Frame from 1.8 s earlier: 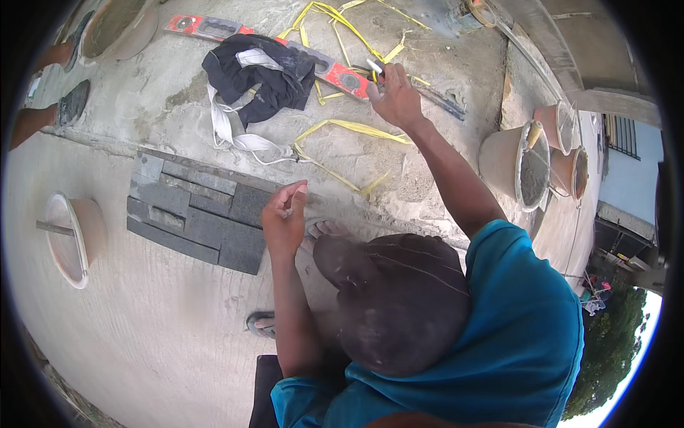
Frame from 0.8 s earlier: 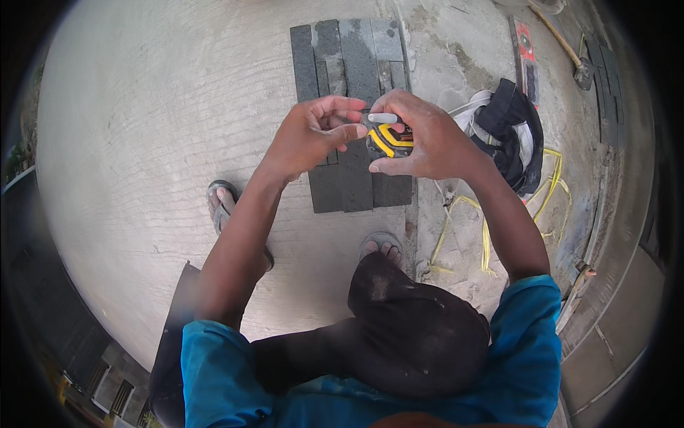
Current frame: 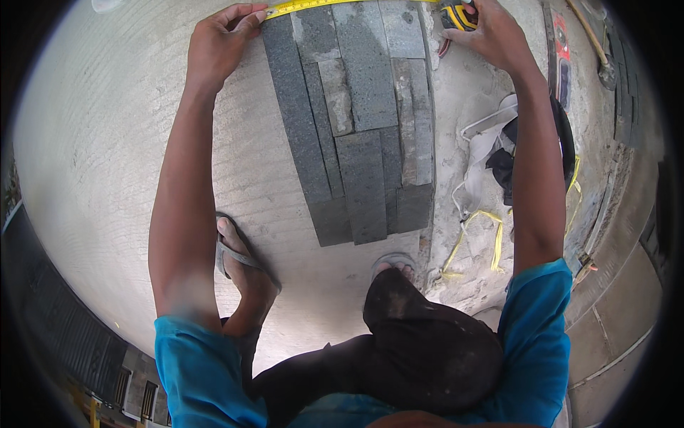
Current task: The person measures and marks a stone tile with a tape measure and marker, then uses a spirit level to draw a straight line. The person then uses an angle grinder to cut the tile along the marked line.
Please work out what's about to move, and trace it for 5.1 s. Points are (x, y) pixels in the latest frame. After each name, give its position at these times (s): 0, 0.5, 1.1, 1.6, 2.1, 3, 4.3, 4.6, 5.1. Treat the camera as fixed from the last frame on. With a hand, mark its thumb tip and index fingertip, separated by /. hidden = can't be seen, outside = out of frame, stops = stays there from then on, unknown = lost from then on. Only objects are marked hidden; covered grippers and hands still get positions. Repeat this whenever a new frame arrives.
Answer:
yellow and black tape measure: (457, 15) (459, 23) (457, 25) (455, 38) (456, 28) (464, 24) (440, 18) (455, 83) (474, 76)
black marker with white cap: (468, 2) (478, 16) (502, 31) (519, 48) (530, 80) (405, 23) (456, 18) (458, 82) (497, 253)
left hand: (261, 16)/(261, 13) (262, 16)/(258, 9) (258, 17)/(255, 8) (253, 19)/(249, 13) (255, 19)/(251, 10) (259, 17)/(256, 8) (244, 18)/(244, 9) (383, 28)/outside (486, 78)/(462, 50)
right hand: (477, 28)/outside (486, 18)/outside (497, 40)/(500, 35) (519, 62)/(518, 55) (508, 51)/(503, 33) (381, 40)/(385, 16) (428, 35)/outside (410, 104)/(469, 57) (496, 237)/(503, 232)

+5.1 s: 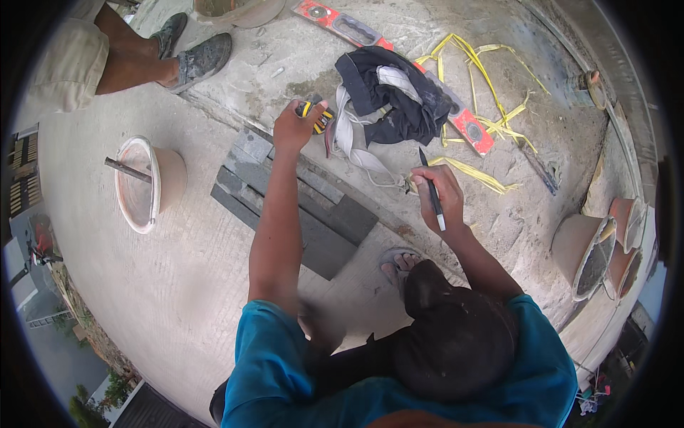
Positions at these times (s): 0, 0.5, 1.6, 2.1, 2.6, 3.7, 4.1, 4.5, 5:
black marker with white cap: (432, 189) (372, 140) (465, 217) hidden hidden (610, 128) (588, 112) outside outside
small cement-stained cup: (590, 85) (590, 85) (590, 85) (590, 85) (590, 85) (590, 85) (579, 73) outside outside
left hand: (320, 106)/(300, 108) (292, 84)/(290, 74) (318, 133)/(315, 110) unknown
right hand: (416, 180)/(415, 173) (358, 161)/(379, 153) (440, 226)/(429, 196) unknown

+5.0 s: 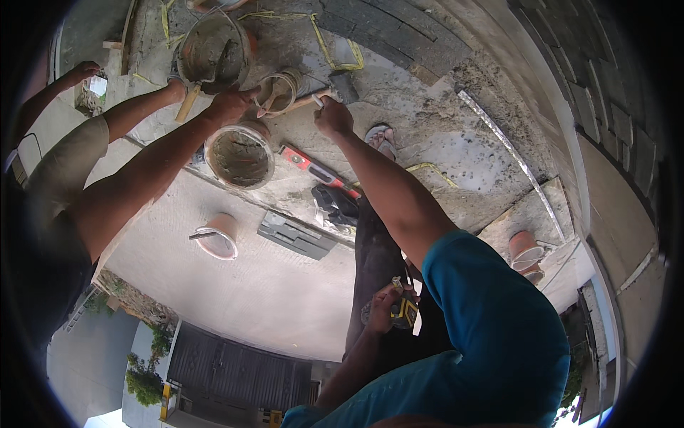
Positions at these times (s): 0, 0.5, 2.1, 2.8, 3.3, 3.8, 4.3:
yellow and black tape measure: (403, 311) (419, 262) hidden hidden hidden hidden hidden
black marker with white cap: (318, 102) (469, 196) hidden hidden hidden hidden hidden
left hand: (397, 284)/(410, 285) (428, 238)/(436, 233) unknown
right hand: (311, 112)/(317, 103) (456, 216)/(462, 189) unknown

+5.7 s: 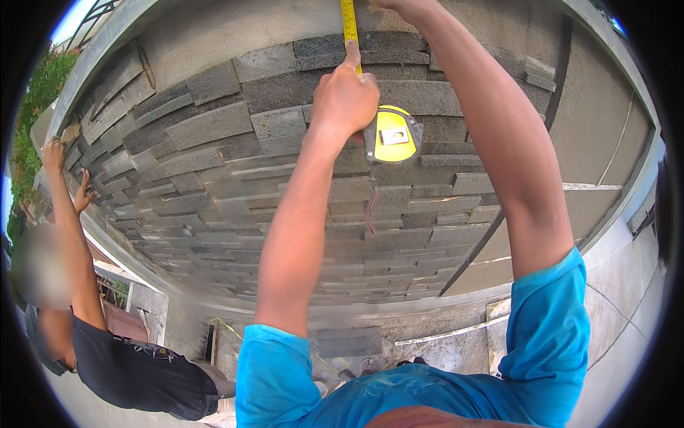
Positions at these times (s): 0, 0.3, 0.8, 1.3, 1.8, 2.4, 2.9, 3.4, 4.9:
yellow and black tape measure: (393, 136) (419, 153) (399, 349) (496, 359) (560, 427) hidden hidden outside outside
black marker with white cap: hidden hidden (481, 347) outside outside hidden hidden outside outside
left hand: (362, 79)/(346, 48) (369, 98)/(360, 53) (425, 333)/(415, 339) (513, 359)/(504, 363) outside unknown
right hand: outside outside (474, 348)/(473, 348) outside outside unknown

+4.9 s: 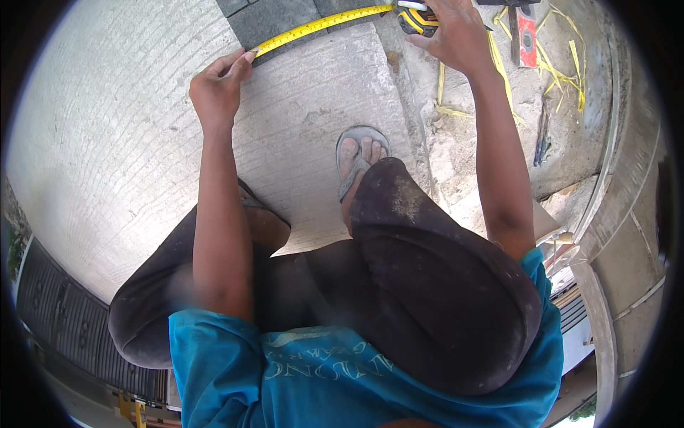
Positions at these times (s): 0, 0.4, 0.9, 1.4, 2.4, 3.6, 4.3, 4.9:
yellow and black tape measure: (417, 18) (419, 26) (414, 27) (433, 22) (434, 20) (439, 23) (409, 20) (405, 21)
black marker with white cap: (419, 6) (422, 16) (455, 28) (403, 42) (399, 35) (403, 38) (418, 32) (409, 28)
right hand: (424, 32)/(423, 18) (425, 38)/(420, 20) (458, 22)/(438, 24) (400, 7)/(413, 0) outside outside (417, 38)/(420, 25) (410, 31)/(408, 17)

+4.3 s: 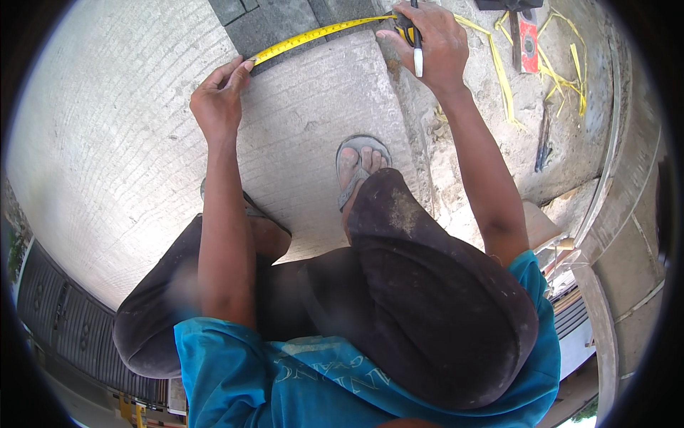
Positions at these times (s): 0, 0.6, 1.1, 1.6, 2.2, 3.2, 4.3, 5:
yellow and black tape measure: (407, 27) (403, 27) (403, 42) (501, 86) stops
black marker with white cap: (417, 37) (407, 34) (404, 41) (516, 83) (545, 36) (353, 93) (358, 107) (349, 97)
red spirit level: (524, 30) (524, 30) (524, 30) (524, 30) outside outside outside outside
left hand: (247, 65)/(239, 62) (245, 66)/(238, 63) (265, 63)/(254, 54) (280, 49)/(276, 36) (206, 30)/(203, 22) outside outside outside
right hand: (415, 44)/(419, 30) (408, 36)/(406, 22) (387, 46)/(392, 21) (500, 67)/(521, 59) (525, 25)/(548, 27) (320, 103)/(349, 80) (313, 127)/(344, 94) (323, 106)/(341, 84)

